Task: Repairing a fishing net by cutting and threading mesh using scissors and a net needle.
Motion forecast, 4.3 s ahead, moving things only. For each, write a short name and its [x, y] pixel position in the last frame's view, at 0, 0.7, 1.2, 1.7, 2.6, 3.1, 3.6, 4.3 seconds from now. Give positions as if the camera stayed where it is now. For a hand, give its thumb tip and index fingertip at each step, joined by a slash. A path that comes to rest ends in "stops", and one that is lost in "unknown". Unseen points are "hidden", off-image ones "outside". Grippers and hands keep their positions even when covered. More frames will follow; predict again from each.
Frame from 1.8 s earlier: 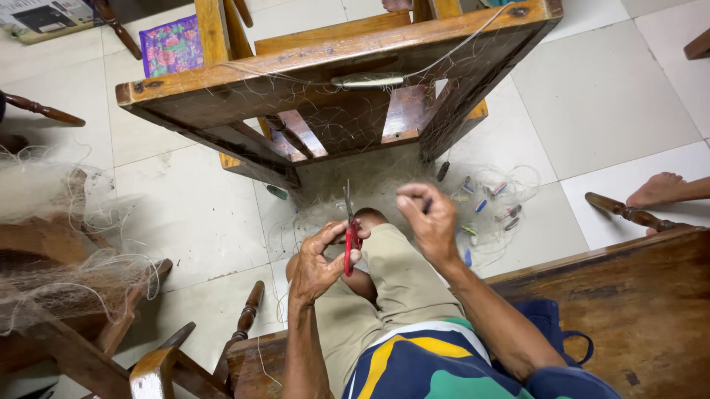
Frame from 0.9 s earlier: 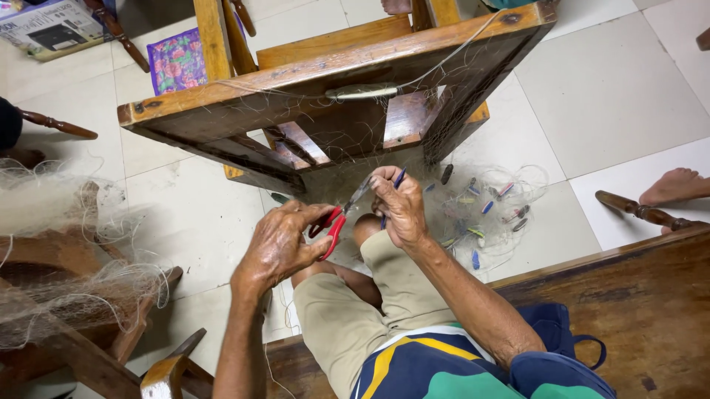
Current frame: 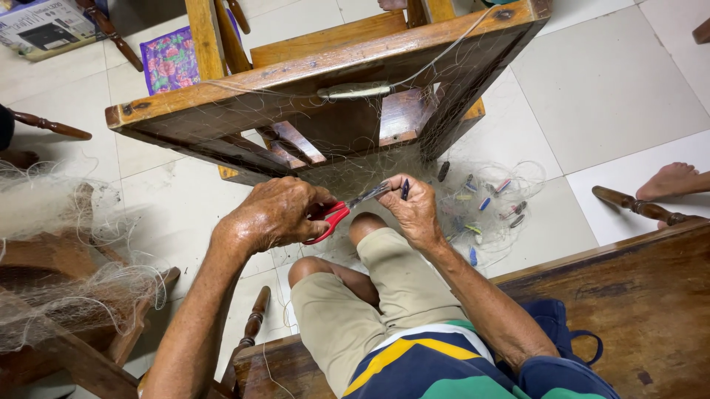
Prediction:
red-handled scissors: [344, 209] [351, 206] [354, 213] [321, 272] [333, 290] [333, 293] [345, 291] [182, 369]
blue net needle: [405, 191] [415, 192] [417, 197] [413, 214] [349, 168] [361, 162] [346, 165] [393, 228]
left hand: [328, 231]/[329, 213] [333, 224]/[336, 208] [335, 230]/[342, 216] [329, 296]/[320, 258] [344, 306]/[334, 273] [344, 308]/[336, 276] [356, 304]/[348, 274] [198, 383]/[180, 363]
right hand: [373, 189]/[379, 187] [386, 193]/[392, 192] [386, 196]/[392, 195] [387, 215]/[386, 196] [320, 157]/[327, 143] [333, 146]/[338, 146] [326, 158]/[328, 160] [370, 226]/[368, 223]

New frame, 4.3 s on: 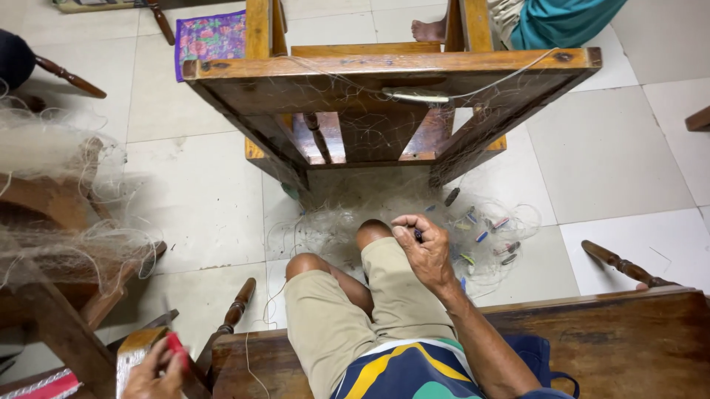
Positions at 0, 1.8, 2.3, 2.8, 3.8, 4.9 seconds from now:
blue net needle: [418, 234] [420, 246] [422, 244] [609, 115] [610, 42] [643, 174]
fishing net with floats: [388, 199] [388, 199] [388, 199] [388, 199] [408, 192] [409, 207]
right hand: [397, 228]/[394, 226] [400, 239]/[398, 239] [401, 238]/[398, 238] [567, 96]/[568, 96] [590, 21]/[601, 30] [617, 148]/[619, 154]

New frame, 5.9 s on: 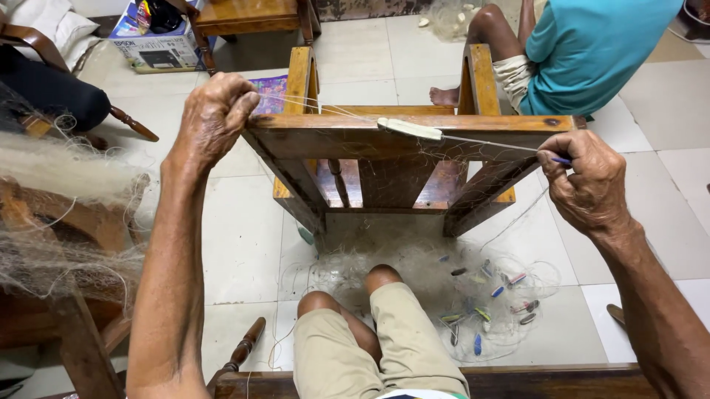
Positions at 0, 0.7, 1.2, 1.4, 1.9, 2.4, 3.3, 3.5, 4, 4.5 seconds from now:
blue net needle: [562, 161] [535, 223] [438, 327] [433, 310] [392, 275] [468, 213] [508, 168] [482, 181] [468, 180] [464, 167]
fishing net with floats: [394, 242] [384, 250] [382, 265] [373, 269] [362, 271] [389, 267] [411, 261] [413, 262] [394, 261] [389, 262]
left hand: [252, 96]/[253, 101] [238, 145]/[246, 160] [278, 188]/[285, 199] [287, 204]/[293, 217] [273, 192]/[278, 207] [223, 165]/[229, 174] [269, 211]/[275, 221] [230, 187]/[244, 199] [217, 184]/[230, 190] [220, 182]/[229, 188]
right hand: [556, 154]/[547, 156] [521, 213]/[515, 215] [420, 333]/[416, 321] [415, 324]/[407, 299] [363, 293]/[362, 266] [430, 241]/[424, 218] [462, 194]/[477, 173] [447, 195]/[451, 172] [439, 193]/[434, 175] [433, 177]/[437, 154]

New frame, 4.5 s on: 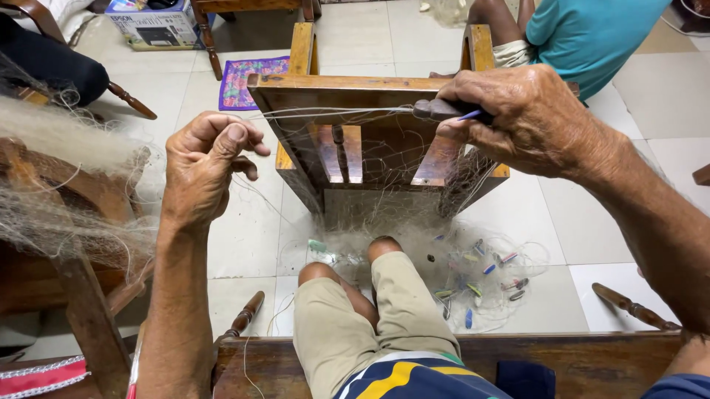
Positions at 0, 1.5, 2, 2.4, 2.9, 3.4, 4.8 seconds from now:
blue net needle: [473, 114] [472, 147] [482, 144] [472, 148] [463, 143] [460, 139] [489, 216]
fishing net with floats: [394, 222] [411, 221] [414, 221] [414, 226] [420, 225] [423, 223] [371, 226]
left hand: [241, 126]/[248, 134] [334, 144]/[339, 162] [352, 156]/[349, 167] [407, 199]/[405, 180] [439, 179]/[441, 171] [413, 174]/[415, 176] [328, 131]/[336, 137]
right hand: [443, 124]/[447, 103] [447, 157]/[434, 139] [459, 150]/[441, 141] [444, 157]/[427, 145] [438, 151]/[420, 142] [432, 151]/[417, 141] [472, 230]/[457, 222]

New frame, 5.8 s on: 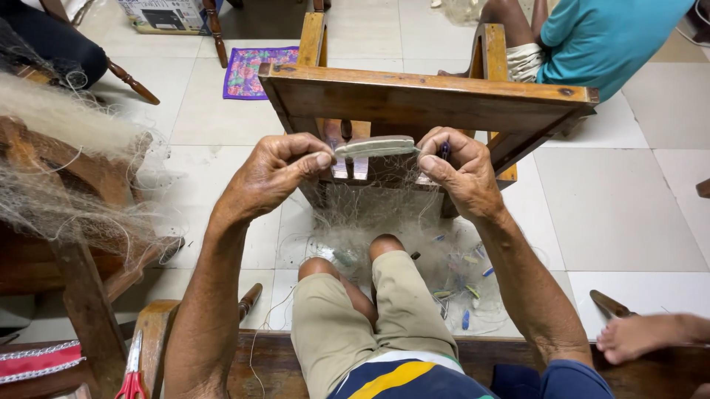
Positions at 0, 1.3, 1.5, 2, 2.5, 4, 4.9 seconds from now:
blue net needle: [445, 150] [439, 184] [454, 188] [482, 183] [491, 167] [520, 153] [528, 143]
fishing net with floats: [383, 222] [403, 221] [403, 219] [409, 219] [411, 219] [420, 219] [426, 219]
left hand: [331, 155]/[338, 158] [376, 181]/[385, 177] [373, 176]/[380, 167] [384, 161]/[391, 151] [400, 156]/[396, 147] [419, 171]/[397, 158] [398, 148]/[384, 141]
right hand: [418, 159]/[422, 163] [421, 182]/[425, 189] [437, 183]/[440, 192] [449, 176]/[446, 170] [455, 175]/[459, 164] [482, 161]/[482, 160] [487, 153]/[483, 139]

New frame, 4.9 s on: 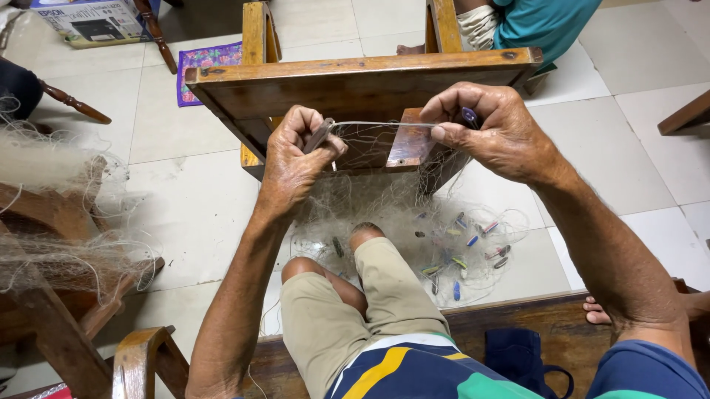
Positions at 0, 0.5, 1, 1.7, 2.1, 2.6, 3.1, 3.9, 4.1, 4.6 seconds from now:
blue net needle: [469, 116] [461, 114] [440, 123] [441, 120] [463, 104] [463, 110] [465, 105] [518, 65] [519, 83] [535, 78]
left hand: [345, 139]/[329, 133] [335, 131]/[335, 131] [324, 140]/[325, 139] [323, 144]/[327, 138] [325, 154]/[340, 137] [337, 147]/[348, 135] [363, 151]/[341, 150] [355, 160]/[332, 148] [345, 156]/[331, 142] [303, 130]/[305, 121]
right hand: [431, 132]/[425, 118] [431, 135]/[424, 117] [419, 144]/[420, 140] [418, 143]/[421, 140] [433, 122]/[433, 120] [440, 116]/[437, 124] [434, 123]/[438, 120] [496, 63]/[498, 64] [499, 71]/[496, 78] [514, 68]/[516, 77]

